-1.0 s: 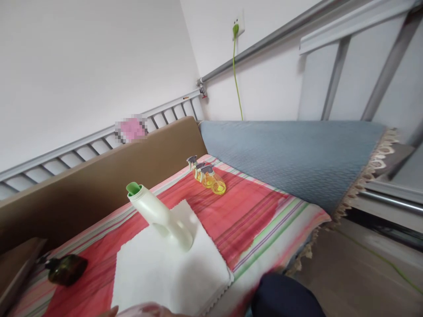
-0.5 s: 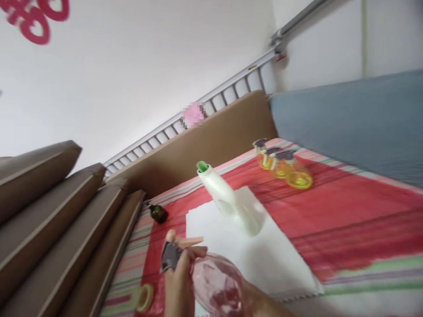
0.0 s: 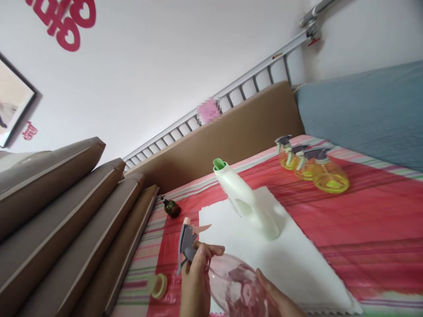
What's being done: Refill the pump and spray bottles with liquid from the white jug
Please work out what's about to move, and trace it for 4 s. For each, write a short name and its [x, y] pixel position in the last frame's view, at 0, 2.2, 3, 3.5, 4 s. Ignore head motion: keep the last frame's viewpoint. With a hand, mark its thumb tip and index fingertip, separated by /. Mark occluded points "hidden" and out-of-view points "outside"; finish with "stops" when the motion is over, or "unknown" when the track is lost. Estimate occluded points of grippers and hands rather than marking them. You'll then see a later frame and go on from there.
clear pink spray bottle: [231, 285] [256, 289] [369, 203] [360, 198] [355, 197]
left hand: [203, 245]/[212, 256] [271, 309]/[257, 282] [229, 282]/[222, 260] stops
right hand: [255, 269]/[233, 274] [237, 295]/[235, 278] [353, 175]/[363, 177] [338, 171]/[341, 169] [332, 169]/[328, 163]

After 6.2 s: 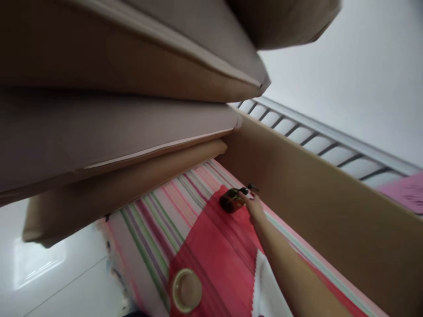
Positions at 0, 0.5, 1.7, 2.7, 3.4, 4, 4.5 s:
green pump bottle: [232, 201] [259, 217] outside outside outside outside outside
black pump head with tube: [249, 190] [291, 210] outside outside outside outside outside
right hand: [242, 192]/[245, 191] [275, 203]/[274, 204] outside outside outside outside outside

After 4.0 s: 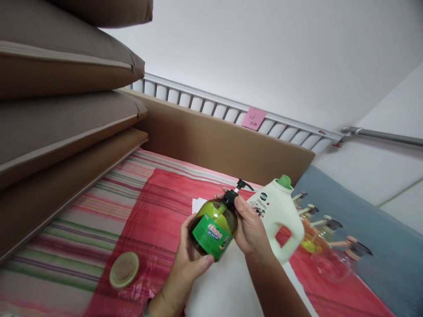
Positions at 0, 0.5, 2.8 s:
green pump bottle: [213, 229] [219, 244] [216, 258]
black pump head with tube: [235, 192] [243, 216] hidden
left hand: [211, 255]/[197, 216] [223, 264]/[207, 226] [219, 254]/[220, 240]
right hand: [235, 196]/[226, 191] [230, 221]/[232, 213] [223, 261]/[222, 258]

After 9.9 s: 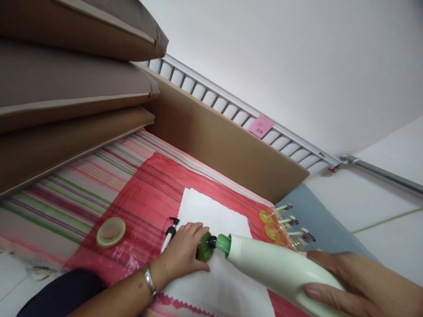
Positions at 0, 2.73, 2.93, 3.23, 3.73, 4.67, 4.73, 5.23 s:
green pump bottle: [204, 247] [203, 246] [202, 244] [200, 236] [180, 205] [177, 197] [178, 197] [183, 203]
white jug with green spout: hidden hidden hidden hidden [252, 230] [239, 217] stops
left hand: [208, 275]/[210, 230] [205, 274]/[210, 228] [204, 272]/[207, 227] [202, 256]/[203, 215] [186, 210]/[180, 185] [184, 206]/[173, 181] [184, 208]/[174, 181] [191, 216]/[181, 186]

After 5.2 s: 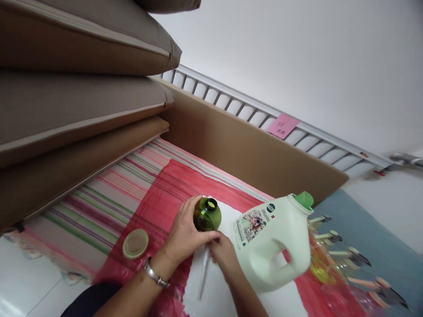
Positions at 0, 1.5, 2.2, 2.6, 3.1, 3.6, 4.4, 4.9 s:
green pump bottle: [207, 216] [235, 270] [235, 270] [235, 270] [236, 271] stops
black pump head with tube: [208, 251] [257, 260] [256, 265] [255, 262] [257, 264] [257, 266] [257, 267] [256, 263]
left hand: [216, 232]/[204, 198] [244, 310]/[239, 252] [245, 310]/[239, 253] [245, 311]/[239, 253] [245, 310]/[239, 254] stops
right hand: [212, 222]/[211, 231] [248, 261]/[251, 256] [249, 266]/[248, 252] [247, 267]/[248, 252] [249, 267]/[248, 249] [247, 267]/[247, 248] [246, 266]/[245, 251] [249, 264]/[247, 247]

